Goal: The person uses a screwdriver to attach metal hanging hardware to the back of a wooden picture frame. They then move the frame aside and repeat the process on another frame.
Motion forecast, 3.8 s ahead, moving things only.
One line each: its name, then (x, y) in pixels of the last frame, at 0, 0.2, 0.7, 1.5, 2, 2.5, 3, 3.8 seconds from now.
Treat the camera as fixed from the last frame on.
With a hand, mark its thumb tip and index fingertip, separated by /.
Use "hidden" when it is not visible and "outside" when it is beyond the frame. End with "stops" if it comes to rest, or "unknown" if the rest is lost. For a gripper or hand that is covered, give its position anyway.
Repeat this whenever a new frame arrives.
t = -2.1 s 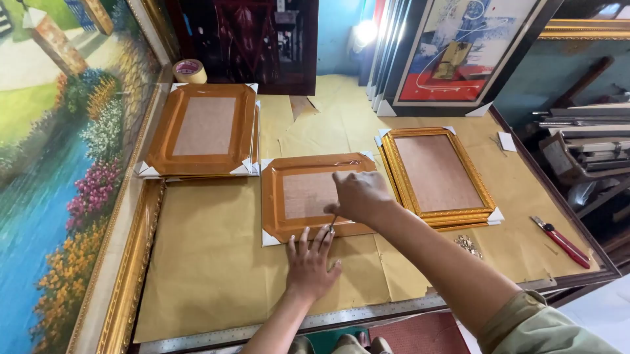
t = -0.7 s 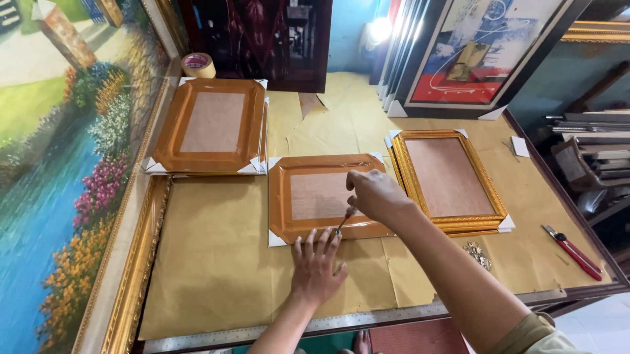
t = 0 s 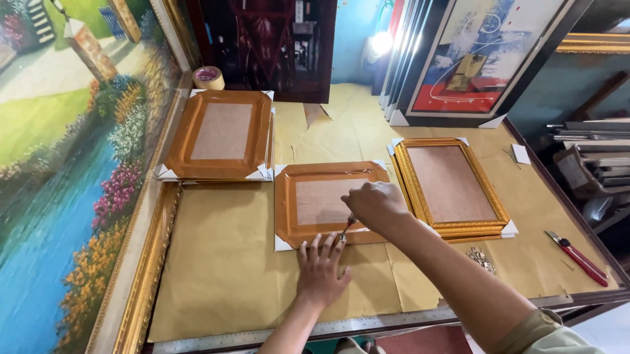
right hand: (361, 214)/(356, 208) (349, 207)/(350, 201) (330, 221)/(351, 198) (352, 225)/(339, 178) (346, 203)/(353, 202) (351, 219)/(340, 186) (352, 210)/(349, 199) (342, 208)/(342, 196)

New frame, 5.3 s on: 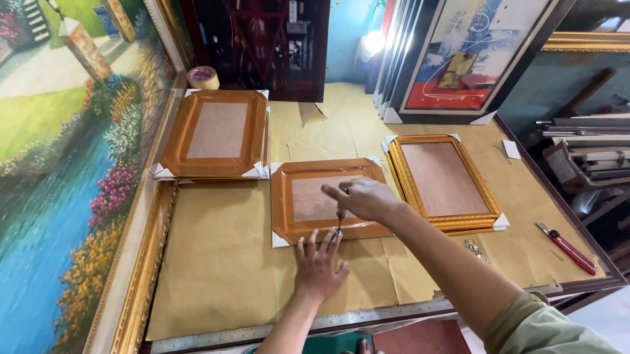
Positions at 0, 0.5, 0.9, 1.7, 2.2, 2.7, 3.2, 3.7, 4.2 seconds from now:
right hand: (321, 186)/(341, 218) (371, 195)/(356, 210) (336, 208)/(374, 212) (336, 207)/(360, 190) (351, 207)/(339, 208) (359, 210)/(354, 205) (326, 215)/(337, 173) (347, 210)/(344, 206) (366, 198)/(354, 198)

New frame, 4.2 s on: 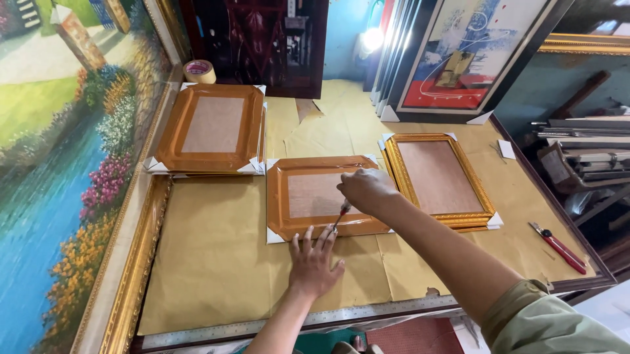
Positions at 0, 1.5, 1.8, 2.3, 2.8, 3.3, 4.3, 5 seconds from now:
left hand: (344, 262)/(335, 233) (344, 261)/(334, 230) (344, 261)/(335, 231) (344, 261)/(335, 230) (344, 266)/(334, 234) (345, 266)/(333, 233) (333, 231)/(330, 226) (328, 228)/(330, 225)
right hand: (362, 194)/(350, 194) (316, 196)/(353, 194) (338, 192)/(341, 185) (331, 219)/(331, 170) (346, 194)/(342, 189) (332, 194)/(351, 190) (342, 197)/(343, 190) (342, 208)/(354, 193)

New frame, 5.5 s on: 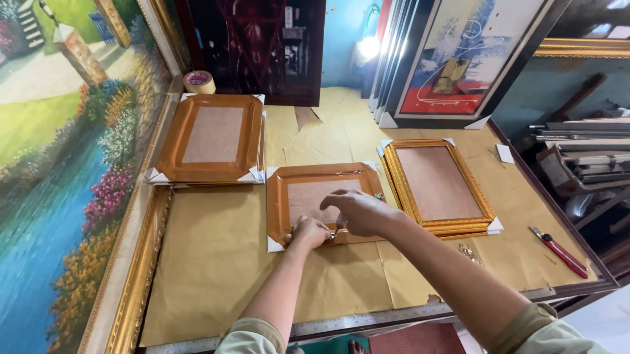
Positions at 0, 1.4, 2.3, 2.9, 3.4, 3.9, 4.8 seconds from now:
screwdriver with red and clear handle: (341, 222) (344, 222) (345, 220) (349, 223) (372, 230) (356, 258) (372, 255)
small metal hanger: (331, 236) (333, 238) (334, 238) (334, 238) (329, 231) (328, 228) (298, 228)
left hand: (329, 236)/(330, 233) (331, 238)/(333, 235) (333, 238)/(334, 234) (332, 240)/(333, 233) (328, 230)/(329, 229) (328, 228)/(326, 229) (296, 231)/(294, 234)
right hand: (350, 225)/(324, 211) (345, 217)/(342, 212) (347, 214)/(341, 210) (351, 210)/(350, 198) (400, 240)/(392, 228) (362, 258)/(363, 249) (309, 225)/(304, 229)

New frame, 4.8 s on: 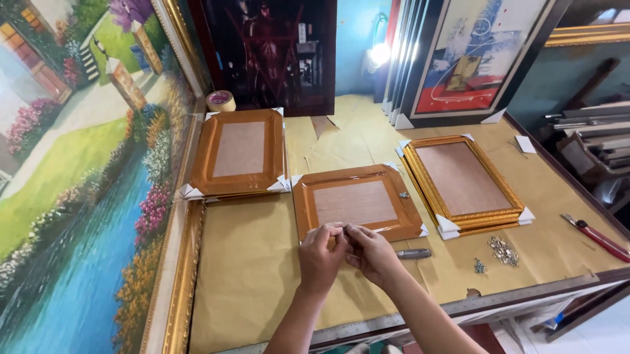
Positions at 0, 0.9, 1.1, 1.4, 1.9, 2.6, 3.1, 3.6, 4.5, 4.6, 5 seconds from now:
brown-backed picture frame: (355, 205) (355, 205) (355, 205) (355, 205) (355, 205) (355, 205) (357, 206) (359, 209) (367, 223) (370, 220) (375, 205)
screwdriver with red and clear handle: (404, 255) (404, 255) (404, 255) (404, 255) (404, 255) (419, 252) (407, 237) (409, 242) (415, 260) (414, 262) (415, 242)
small metal hanger: (342, 229) (427, 236) (472, 241) (512, 242) (530, 233) hidden hidden hidden hidden hidden hidden
left hand: (339, 233)/(339, 235) (435, 236)/(432, 232) (478, 246)/(481, 241) (513, 250)/(513, 240) (529, 236)/(529, 231) (418, 232)/(417, 227) (352, 243)/(354, 241) (350, 247)/(343, 245) (350, 254)/(332, 242) (349, 247)/(330, 233) (389, 259)/(378, 238)
right hand: (349, 226)/(344, 231) (477, 266)/(475, 267) (497, 266)/(497, 266) (524, 256)/(521, 255) (545, 248)/(541, 247) (430, 250)/(422, 244) (409, 243)/(398, 241) (415, 248)/(406, 230) (418, 264)/(411, 259) (416, 268)/(408, 261) (408, 246)/(405, 226)

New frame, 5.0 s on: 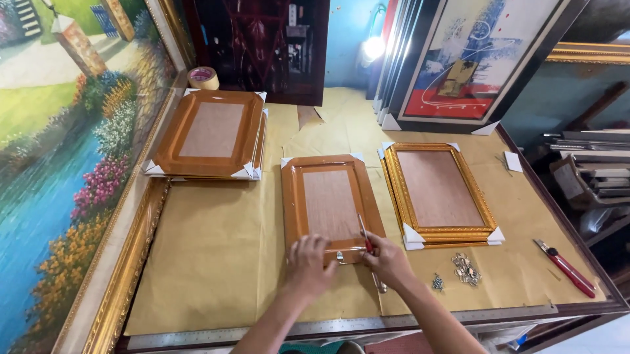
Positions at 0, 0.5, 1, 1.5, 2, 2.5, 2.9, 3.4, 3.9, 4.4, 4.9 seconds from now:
screwdriver with red and clear handle: (370, 250) (362, 227) (365, 233) (356, 235) (348, 236) (350, 230) (350, 231) (352, 224) (355, 226) (350, 227) (348, 227)
left hand: (337, 264)/(331, 241) (347, 275)/(340, 245) stops
right hand: (360, 253)/(362, 232) (375, 244)/(369, 229) (367, 236)/(368, 228) (353, 235)/(373, 225) (352, 234)/(350, 236) (343, 233)/(344, 178) (369, 220)/(365, 226) (362, 232)/(332, 187) (356, 211)/(365, 210) (351, 237)/(329, 196) (358, 213)/(340, 205)

